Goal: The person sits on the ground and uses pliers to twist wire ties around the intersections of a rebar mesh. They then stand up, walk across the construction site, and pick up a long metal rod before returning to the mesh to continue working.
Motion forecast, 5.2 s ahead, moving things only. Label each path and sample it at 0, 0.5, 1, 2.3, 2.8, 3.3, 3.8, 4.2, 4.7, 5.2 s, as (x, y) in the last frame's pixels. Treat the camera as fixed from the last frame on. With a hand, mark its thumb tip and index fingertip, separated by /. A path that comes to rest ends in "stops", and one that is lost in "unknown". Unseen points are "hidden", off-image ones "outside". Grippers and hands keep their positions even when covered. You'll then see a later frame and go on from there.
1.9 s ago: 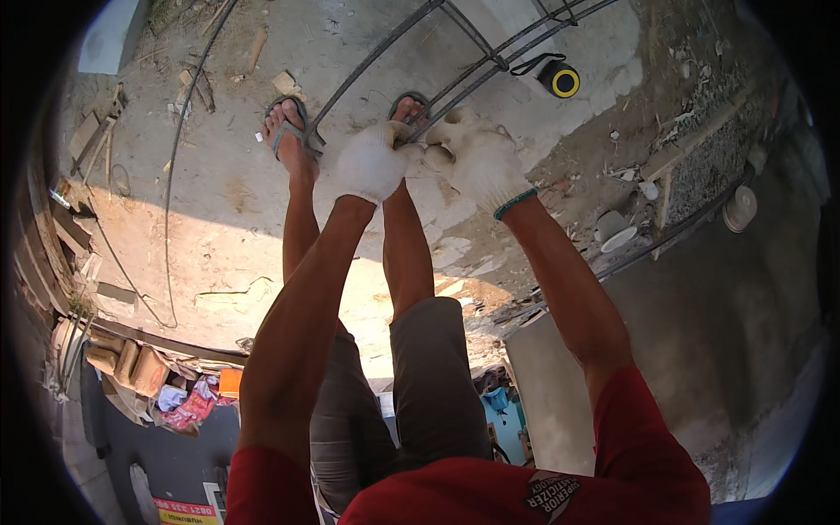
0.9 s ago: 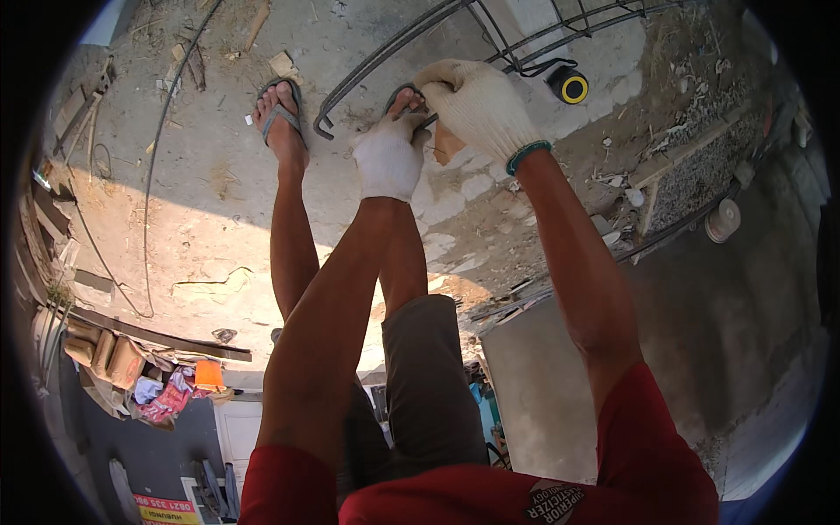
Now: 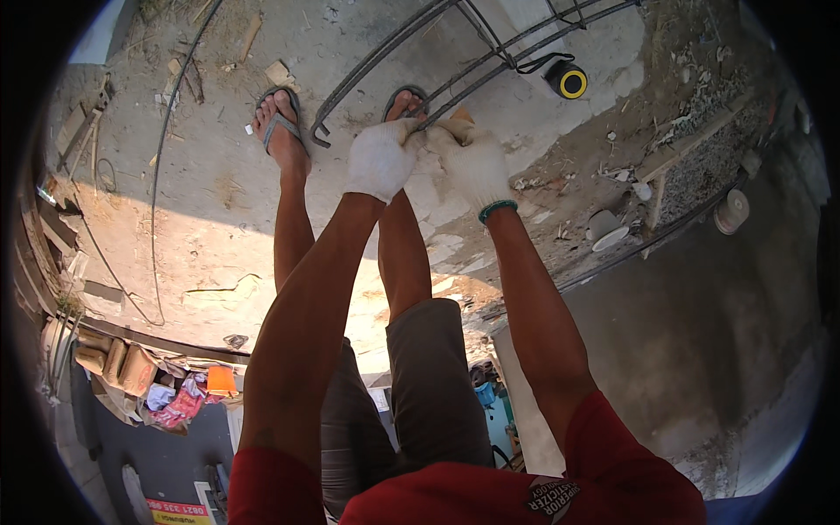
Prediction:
long tied rebar cage: (486, 50) (499, 18) outside hidden hidden hidden hidden hidden hidden hidden
left hand: (420, 137)/(418, 125) (418, 135)/(409, 127) (442, 204)/(403, 164) unknown
right hand: (437, 130)/(438, 137) (421, 112)/(435, 129) (476, 63)/(505, 51) unknown

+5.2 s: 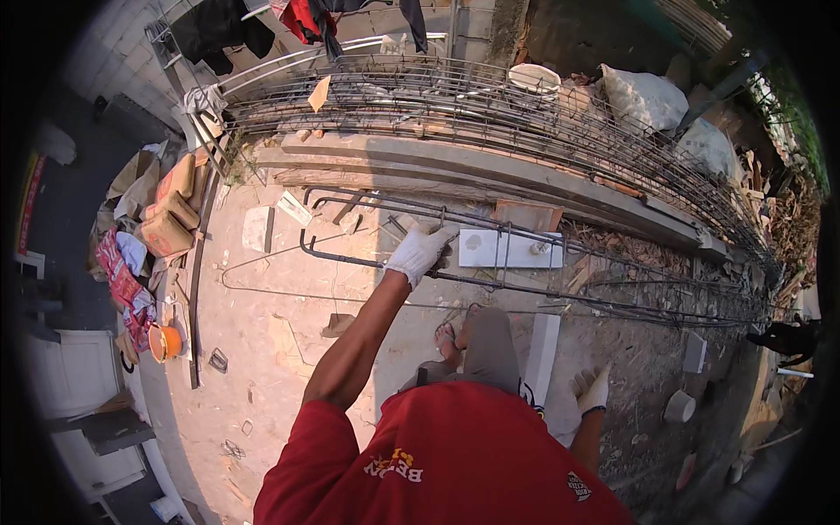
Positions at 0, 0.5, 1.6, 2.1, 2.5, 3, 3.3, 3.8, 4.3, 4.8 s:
long tied rebar cage: (558, 272) (509, 192) (579, 78) (566, 78) (512, 84) (496, 103) (481, 131) (618, 145) stops
left hand: (455, 229)/(449, 242) (334, 146)/(337, 164) (300, 50)/(292, 58) (318, 38)/(310, 46) (322, 59)/(320, 65) (374, 74)/(361, 65) (384, 78)/(369, 63) (402, 91)/(401, 66) (453, 100)/(461, 74) (420, 192)/(426, 188)
right hand: (610, 367)/(597, 368) (629, 275)/(604, 272) (523, 79)/(521, 86) (522, 73)/(521, 84) (521, 84)/(516, 100) (524, 106)/(525, 121) (519, 99)/(519, 117) (489, 185)/(495, 206) (480, 226)/(481, 244) (390, 398)/(384, 391)

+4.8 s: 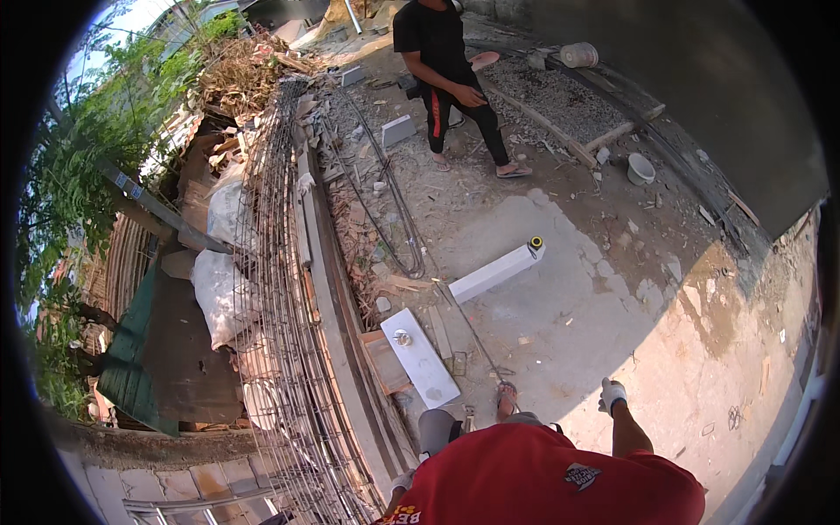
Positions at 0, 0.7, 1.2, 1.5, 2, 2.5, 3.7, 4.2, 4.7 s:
left hand: (424, 469)/(418, 466) (451, 336)/(448, 332) (454, 355)/(453, 356) (466, 336)/(465, 337) (478, 315)/(477, 316) (586, 301)/(579, 298) (689, 281)/(683, 287) (618, 298)/(611, 300) (604, 207)/(601, 209)
right hand: (604, 378)/(601, 385) (570, 434)/(564, 441) (586, 401)/(582, 408) (578, 400)/(573, 410) (581, 409)/(575, 418) (641, 396)/(632, 401) (657, 374)/(648, 380) (757, 307)/(753, 313) (722, 262)/(721, 273)

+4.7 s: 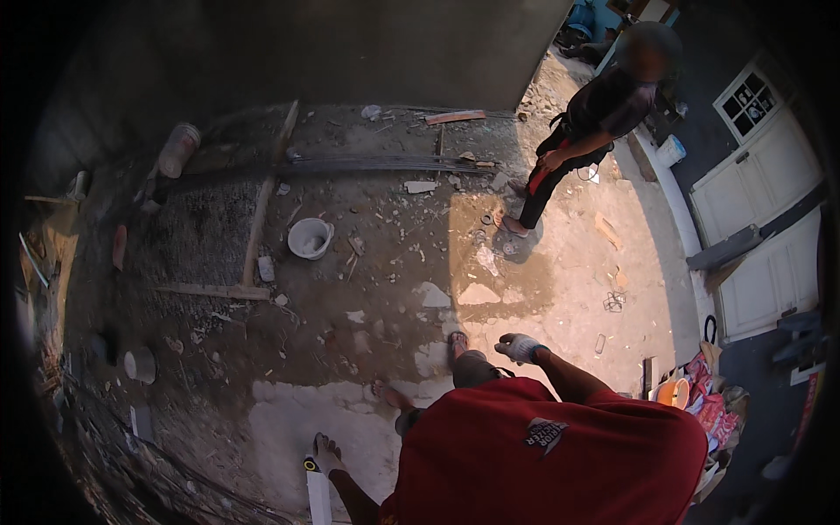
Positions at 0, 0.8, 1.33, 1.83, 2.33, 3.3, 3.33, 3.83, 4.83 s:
bundle of long steel rods: (328, 165) (328, 165) (328, 165) (328, 165) (328, 165) (432, 158) (434, 156) (457, 111) (426, 131)
torn brown cardboard label: hidden (467, 152) (467, 152) (467, 152) (467, 152) (488, 136) (489, 132) (506, 92) hidden
left hand: (318, 436)/(318, 435) (386, 301)/(383, 299) (433, 309)/(433, 313) (413, 166)/(407, 171) (524, 253)/(524, 265) (512, 179)/(511, 189) (516, 176)/(515, 185) (524, 142)/(518, 143) (527, 175)/(526, 177)
right hand: (496, 347)/(502, 344) (549, 280)/(548, 288) (539, 230)/(542, 237) (532, 179)/(532, 183) (498, 179)/(498, 177) (509, 171)/(509, 173) (510, 168)/(511, 171) (529, 131)/(528, 136) (526, 149)/(510, 149)

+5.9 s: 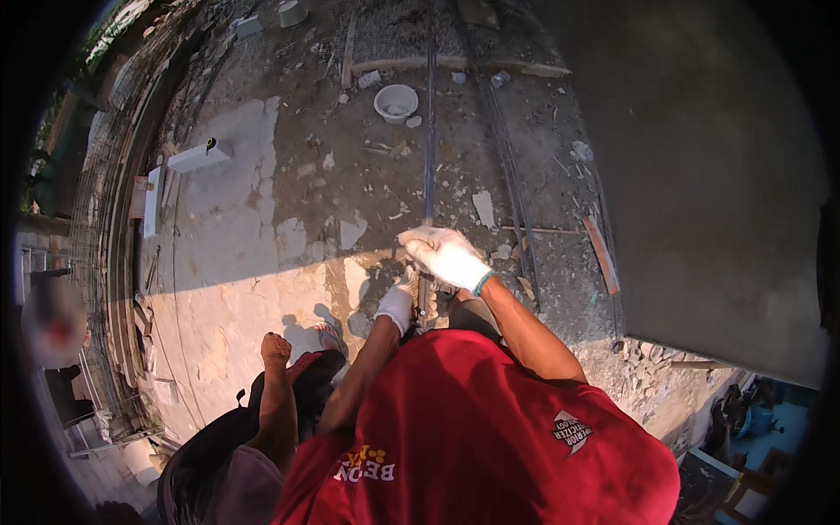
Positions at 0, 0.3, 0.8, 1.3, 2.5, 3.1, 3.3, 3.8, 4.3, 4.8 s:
bundle of long steel rods: (430, 151) (428, 139) (428, 136) (431, 158) (426, 148) (418, 141) (419, 130) (427, 144) (432, 124) (436, 137)
left hand: (403, 271)/(421, 278) (414, 266)/(425, 285) (417, 257)/(426, 278) (418, 267)/(425, 281) (416, 268)/(432, 279) (413, 261)/(425, 268) (413, 250)/(425, 259) (414, 252)/(425, 266) (416, 258)/(435, 267) (427, 265)/(441, 281)
right hand: (408, 252)/(402, 243) (450, 279)/(446, 283) (439, 257)/(425, 266) (438, 263)/(427, 274) (438, 249)/(433, 238) (431, 284)/(429, 278) (434, 274)/(429, 276) (433, 265)/(428, 262) (460, 265)/(450, 270) (442, 277)/(437, 284)

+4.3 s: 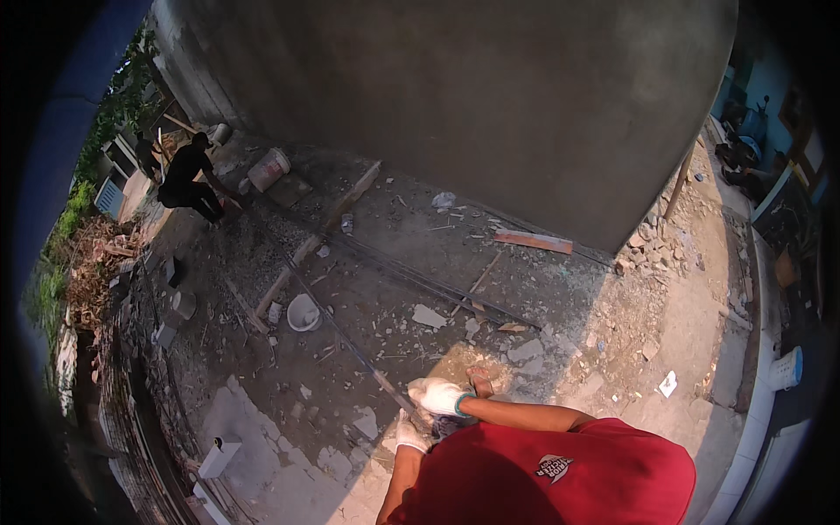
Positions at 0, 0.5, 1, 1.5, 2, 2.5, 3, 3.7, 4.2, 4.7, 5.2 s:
bundle of long steel rods: (328, 319) (333, 328) (330, 312) (324, 310) (306, 332) (296, 361) (273, 441) (236, 474) (205, 461) (167, 462) (167, 469)
left hand: (401, 409)/(417, 402) (412, 406)/(430, 406) (422, 419)/(434, 415) (433, 412)/(436, 410) (429, 436)/(436, 440) (449, 495)/(453, 494) outside outside outside outside outside
right hand: (412, 391)/(415, 398) (420, 406)/(422, 413) (427, 406)/(431, 413) (428, 389)/(433, 395) (422, 416)/(425, 424) (424, 516)/(409, 511) (371, 487)/(380, 484) (278, 516)/(282, 518) outside outside outside

